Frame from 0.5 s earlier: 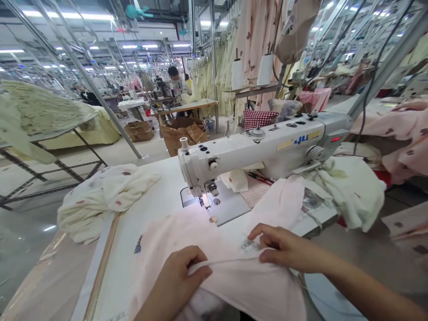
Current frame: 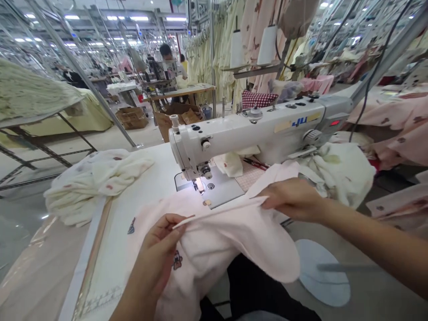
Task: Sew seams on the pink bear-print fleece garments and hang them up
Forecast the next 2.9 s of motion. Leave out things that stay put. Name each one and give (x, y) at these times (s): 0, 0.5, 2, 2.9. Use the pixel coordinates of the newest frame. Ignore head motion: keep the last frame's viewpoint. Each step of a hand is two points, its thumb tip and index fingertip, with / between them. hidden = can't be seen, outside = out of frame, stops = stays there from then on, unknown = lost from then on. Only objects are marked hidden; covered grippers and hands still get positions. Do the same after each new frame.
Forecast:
pink bear-print fleece garment: (177, 272) (172, 247) (158, 213) (169, 214)
pink fleece facing piece: (247, 230) (210, 240) (203, 231) (216, 231)
left hand: (184, 227)/(182, 228) (191, 201)/(195, 204) (200, 204)/(200, 192) (211, 230)/(212, 212)
right hand: (274, 214)/(268, 220) (242, 275)/(236, 273) (232, 241)/(226, 241) (235, 236)/(229, 236)

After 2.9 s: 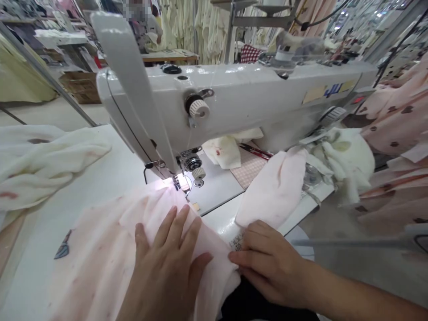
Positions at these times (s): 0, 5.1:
pink bear-print fleece garment: (114, 259) (108, 283)
left hand: (201, 252)/(201, 222) (165, 205)/(162, 207)
right hand: (240, 262)/(230, 261) (228, 319)/(217, 320)

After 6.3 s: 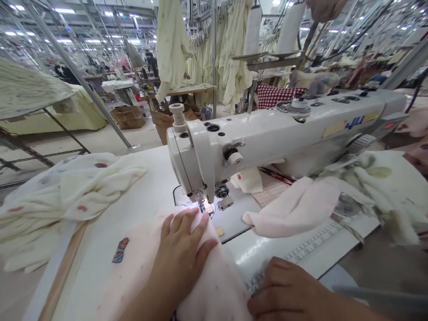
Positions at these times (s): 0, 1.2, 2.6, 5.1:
pink bear-print fleece garment: (147, 267) (153, 286) (137, 233) hidden
left hand: (209, 237)/(208, 216) (247, 306)/(230, 272) (204, 235)/(212, 235) unknown
right hand: outside (246, 284)/(241, 289) (213, 231)/(211, 230) unknown

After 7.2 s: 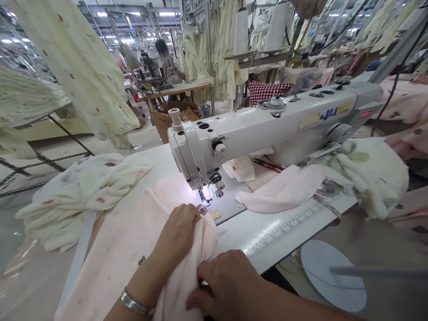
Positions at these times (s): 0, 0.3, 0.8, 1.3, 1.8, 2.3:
pink bear-print fleece garment: (140, 254) (138, 257) (143, 258) (168, 263) (174, 257) (152, 249)
left hand: (195, 215)/(199, 222) (190, 221)/(196, 227) (195, 223)/(200, 229) (198, 214)/(198, 221) (204, 209)/(204, 215) (207, 226)/(213, 216)
right hand: (188, 308)/(206, 289) (194, 310)/(209, 300) (223, 295)/(208, 282) (236, 287)/(220, 292) (236, 269)/(222, 274) (233, 260)/(222, 262)

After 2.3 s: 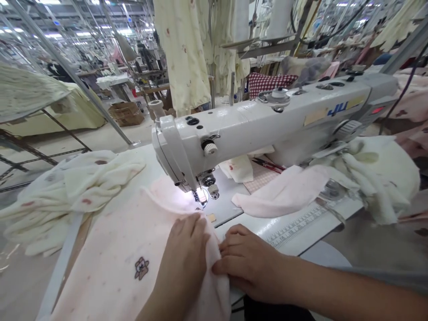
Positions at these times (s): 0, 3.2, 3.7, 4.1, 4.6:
pink bear-print fleece garment: (137, 259) (123, 247) (119, 252) (130, 248) (136, 244)
right hand: (226, 270)/(214, 272) (210, 253)/(201, 240) (211, 248)/(204, 237) (212, 219)/(215, 218) (214, 207)/(219, 210)

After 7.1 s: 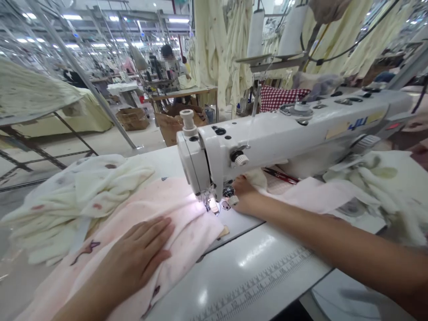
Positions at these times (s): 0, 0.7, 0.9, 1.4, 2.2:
pink bear-print fleece garment: (140, 245) (123, 253) (116, 268) (87, 320) (101, 295)
left hand: (167, 253)/(175, 229) (182, 178)/(191, 154) (201, 166)/(204, 156) (186, 312)/(192, 319) (203, 212)/(197, 214)
right hand: (221, 195)/(223, 194) (225, 207)/(223, 205) (224, 208)/(222, 208) (221, 257)/(205, 223) (203, 246)/(197, 250)

